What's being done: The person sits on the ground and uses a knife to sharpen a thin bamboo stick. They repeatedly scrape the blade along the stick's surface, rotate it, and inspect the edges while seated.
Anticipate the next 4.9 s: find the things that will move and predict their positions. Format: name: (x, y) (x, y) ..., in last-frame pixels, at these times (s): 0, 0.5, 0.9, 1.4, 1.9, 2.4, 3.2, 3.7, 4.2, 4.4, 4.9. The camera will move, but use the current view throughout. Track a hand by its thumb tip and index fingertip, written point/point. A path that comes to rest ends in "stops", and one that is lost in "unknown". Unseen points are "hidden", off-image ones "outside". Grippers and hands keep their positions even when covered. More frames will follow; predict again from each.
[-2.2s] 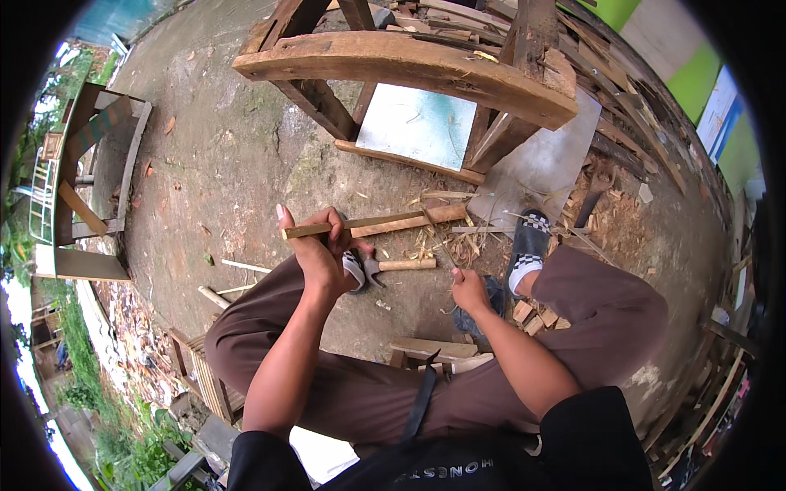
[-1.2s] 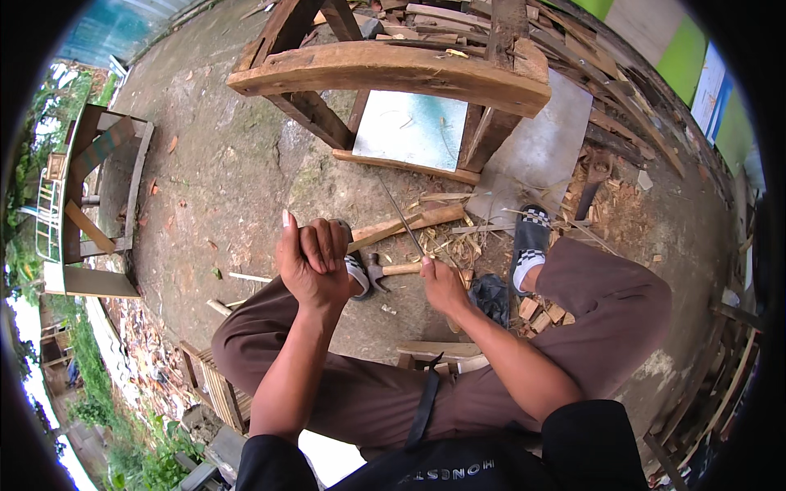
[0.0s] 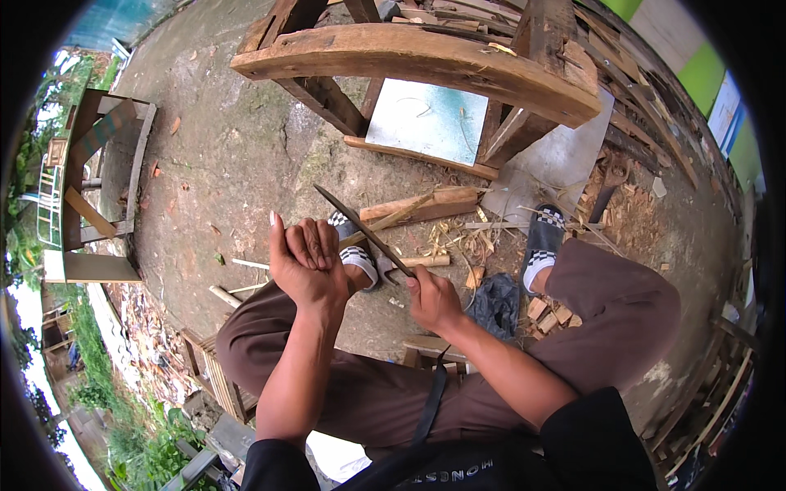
thin bamboo stick: (364, 232) (377, 237) (382, 238) (384, 230) (374, 220) (382, 222) (376, 228) stops
long knife with wooden handle: (377, 242) (375, 235) (377, 232) (400, 225) (394, 223) (378, 228) (389, 224) (380, 228) (385, 224) (404, 225) (379, 227)
left hand: (271, 215)/(302, 267) (279, 222)/(317, 278) (291, 217)/(328, 271) (308, 206)/(338, 264) (285, 187)/(318, 244) (294, 187)/(328, 244) (289, 202)/(326, 252) (286, 203)/(321, 252) stops
right hand: (407, 278)/(415, 279) (411, 281)/(419, 285) (413, 278)/(422, 283) (423, 263)/(429, 271) (420, 261)/(428, 273) (415, 267)/(423, 276) (417, 267)/(423, 277) (415, 270)/(424, 279) (418, 267)/(427, 275) (423, 264)/(432, 273) (416, 266)/(423, 273)

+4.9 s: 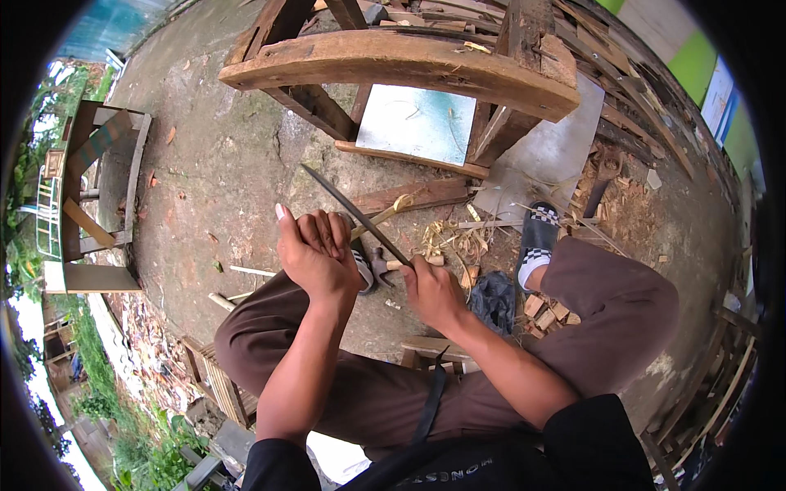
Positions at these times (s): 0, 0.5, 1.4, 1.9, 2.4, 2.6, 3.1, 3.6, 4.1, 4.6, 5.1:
thin bamboo stick: (362, 228) (363, 228) (359, 223) (357, 222) (355, 224) (351, 222) (354, 223) (348, 221) (342, 219) (350, 214) (356, 223)
long knife with wooden handle: (372, 228) (414, 229) (377, 220) (409, 214) (386, 221) (406, 216) (409, 214) (385, 211) (416, 216) (390, 216) (404, 221)
right hand: (409, 266)/(417, 273) (426, 256)/(435, 265) (409, 255)/(417, 262) (419, 250)/(429, 257) (416, 251)/(423, 261) (420, 246)/(426, 254) (417, 243)/(424, 254) (410, 243)/(418, 251) (421, 242)/(428, 252) (412, 250)/(419, 259) (414, 250)/(420, 263)

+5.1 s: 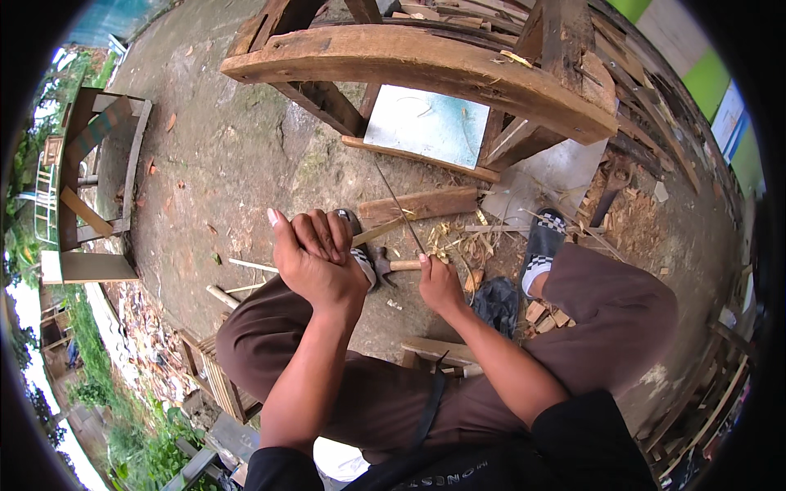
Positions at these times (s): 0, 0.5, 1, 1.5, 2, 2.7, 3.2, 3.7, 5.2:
thin bamboo stick: (365, 237) (351, 244) (353, 239) (354, 240) (353, 237) (338, 229) (347, 224) (347, 225) (357, 192)
long knife with wooden handle: (409, 225) (395, 220) (421, 229) (393, 220) (377, 224) (389, 217) (375, 215) (396, 221) (420, 213)
left hand: (264, 214)/(310, 260) (259, 226)/(304, 270) (262, 223)/(307, 272) (262, 221)/(307, 273) (258, 219)/(302, 266) (243, 219)/(285, 256) (255, 206)/(294, 251) (249, 196)/(288, 245) (269, 136)/(310, 185)
right hand: (419, 255)/(424, 268) (413, 254)/(419, 266) (425, 256)/(430, 265) (410, 256)/(415, 264) (406, 258)/(408, 265) (404, 255)/(412, 264) (402, 252)/(411, 261) (416, 254)/(423, 266) (432, 244)/(432, 246)

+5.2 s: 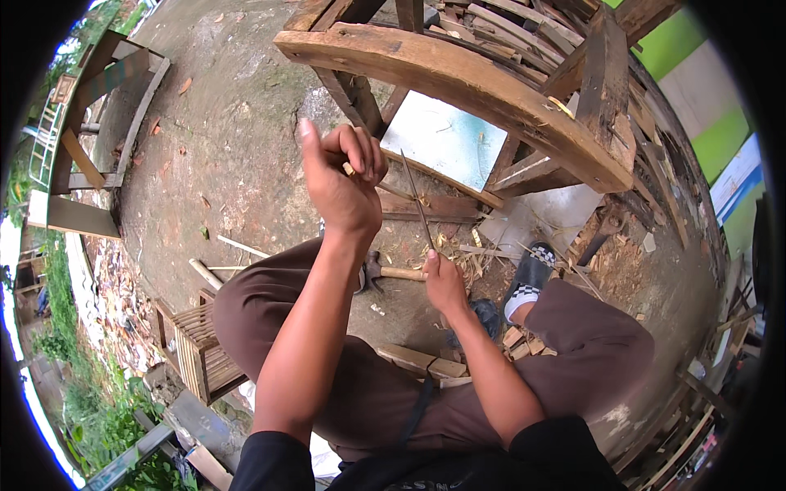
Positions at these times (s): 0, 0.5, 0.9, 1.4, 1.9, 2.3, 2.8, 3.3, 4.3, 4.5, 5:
thin bamboo stick: (387, 188) (387, 184) (391, 200) (387, 199) (386, 194) (403, 205) (397, 223) (390, 227) (379, 217) (381, 218) (393, 219)
long knife with wooden handle: (424, 220) (413, 212) (414, 228) (425, 233) (427, 229) (428, 230) (429, 244) (420, 242) (429, 240) (414, 236) (441, 241)
left hand: (310, 114)/(342, 172) (341, 96)/(350, 137) (331, 111)/(351, 168) (316, 134)/(340, 186) (315, 113)/(332, 161) (332, 118)/(355, 169) (321, 148)/(346, 199) (309, 162)/(340, 216) (290, 171)/(318, 218) (295, 173)/(323, 220) (303, 172)/(331, 223)
right hand: (431, 251)/(429, 254) (427, 255)/(426, 227) (428, 270)/(429, 242) (433, 270)/(436, 242) (437, 270)/(439, 242) (439, 269)/(440, 243) (439, 282)/(442, 253) (432, 286)/(433, 260) (433, 277)/(437, 252) (428, 279)/(433, 251) (438, 272)/(444, 247)

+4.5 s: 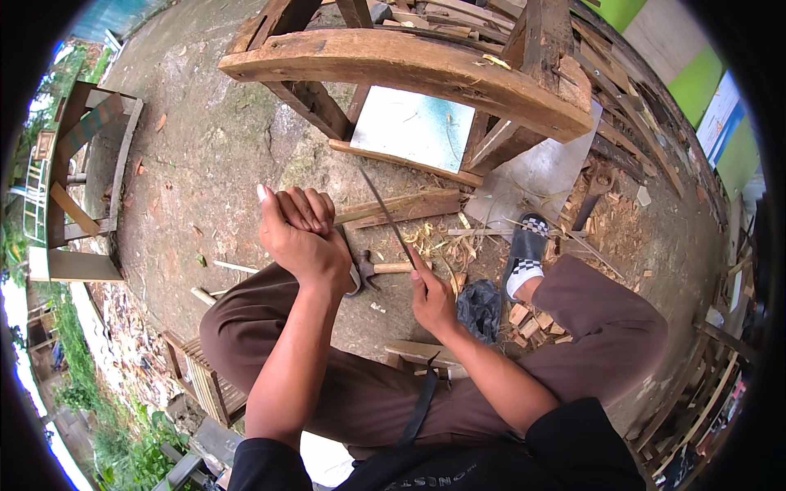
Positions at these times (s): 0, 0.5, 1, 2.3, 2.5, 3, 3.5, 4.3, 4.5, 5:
thin bamboo stick: (349, 216) (361, 215) (360, 217) (332, 234) (392, 251) (459, 365) (520, 300) (465, 321) (479, 328) (452, 375)
long knife with wooden handle: (398, 232) (427, 233) (390, 221) (465, 275) (558, 308) (652, 275) (641, 240) (459, 309) (475, 302) (536, 270)
left hand: (260, 186)/(293, 227) (267, 184)/(300, 228) (272, 191)/(304, 238) (135, 325)/(171, 353) (164, 318)/(197, 350) (236, 396)/(271, 412) (445, 377)/(456, 353) (450, 358)/(469, 343) (456, 370)/(474, 356) (420, 423)/(438, 412)
right hand: (419, 273)/(419, 244) (428, 265)/(431, 239) (413, 260)/(412, 231) (463, 282)/(448, 300) (559, 307)/(527, 295) (643, 254)/(638, 251) (629, 220)/(623, 207) (504, 336)/(507, 321) (523, 334)/(525, 319) (565, 319)/(573, 305)

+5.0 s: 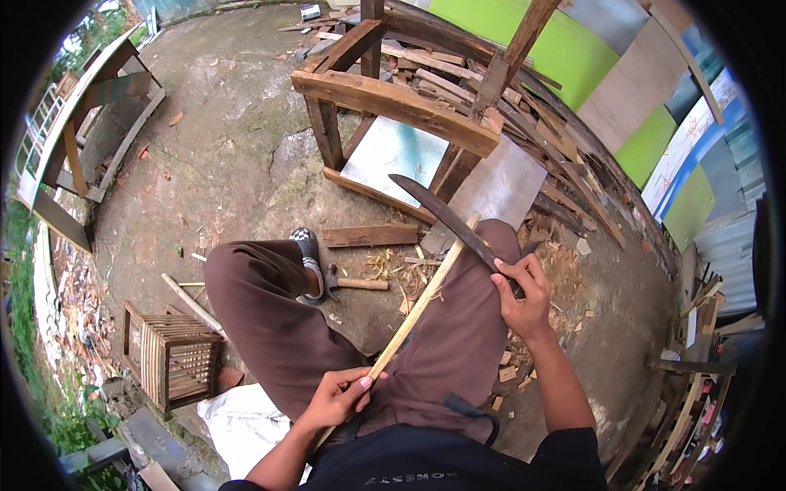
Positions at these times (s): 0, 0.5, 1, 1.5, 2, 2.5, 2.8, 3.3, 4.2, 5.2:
thin bamboo stick: (404, 330) (433, 303) (403, 342) (432, 303) (385, 351) (348, 247) (383, 198) (424, 222) (413, 149) (240, 179)
long knife with wooden handle: (468, 237) (447, 264) (461, 251) (439, 255) (440, 257) (553, 199) (596, 194) (557, 224) (547, 225) (512, 226)
left hand: (374, 376)/(391, 372) (411, 333)/(426, 340) (361, 397)/(375, 400) (412, 340)/(426, 342) (343, 410)/(356, 410) (297, 347)/(307, 333) (354, 224)/(353, 211) (404, 225)/(399, 217) (379, 169)/(362, 159) (243, 189)/(251, 163)
right hand: (494, 277)/(499, 261) (483, 293)/(485, 277) (490, 284)/(494, 269) (471, 287)/(472, 271) (480, 283)/(483, 269) (550, 244)/(547, 233) (585, 184)/(566, 181) (557, 214)/(537, 218) (544, 212)/(535, 213) (506, 207)/(493, 215)

